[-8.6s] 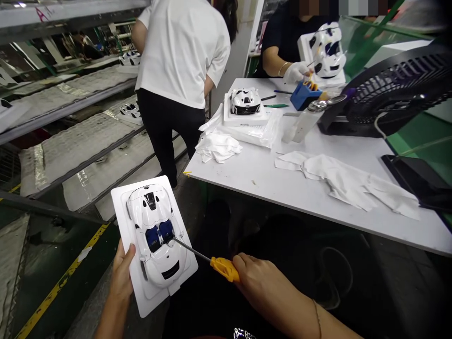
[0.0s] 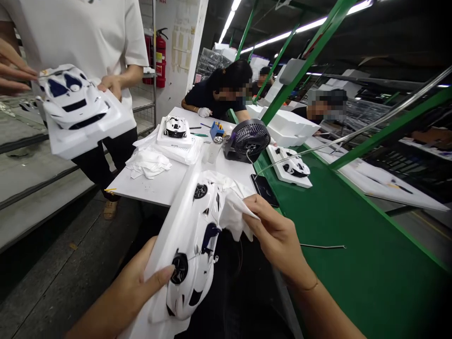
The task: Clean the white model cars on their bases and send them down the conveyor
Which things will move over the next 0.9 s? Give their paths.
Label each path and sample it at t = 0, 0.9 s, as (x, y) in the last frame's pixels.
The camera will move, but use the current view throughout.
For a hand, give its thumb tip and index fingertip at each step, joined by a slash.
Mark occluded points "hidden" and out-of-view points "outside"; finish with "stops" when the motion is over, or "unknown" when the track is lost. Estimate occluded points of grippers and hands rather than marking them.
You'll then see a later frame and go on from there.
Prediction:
white model car on foam base: (189, 250) (181, 245)
small white wiping cloth: (234, 213) (231, 281)
left hand: (177, 259)/(174, 234) (155, 248)/(162, 231)
right hand: (245, 216)/(230, 205) (240, 275)/(228, 268)

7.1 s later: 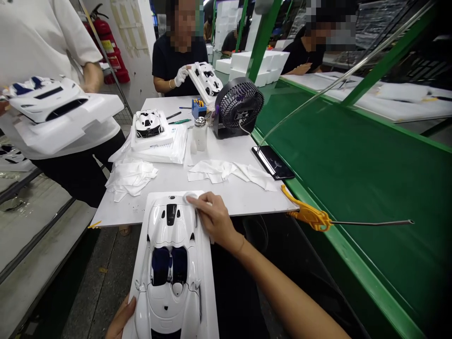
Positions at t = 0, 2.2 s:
white model car on foam base: (170, 271) (201, 285)
small white wiping cloth: (191, 199) (252, 229)
left hand: (132, 300)/(131, 285) outside/(179, 307)
right hand: (203, 205)/(189, 200) (261, 223)/(246, 213)

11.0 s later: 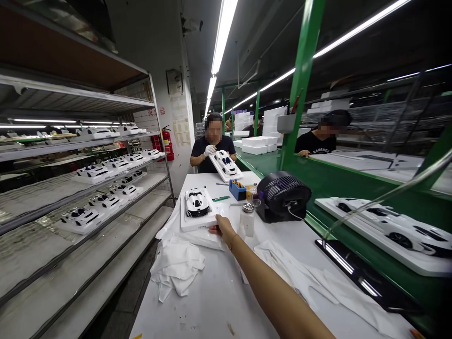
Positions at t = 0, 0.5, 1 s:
white model car on foam base: (197, 204) (195, 206) (201, 300)
right hand: (215, 214)/(213, 216) (220, 216)/(216, 218) outside/(253, 324)

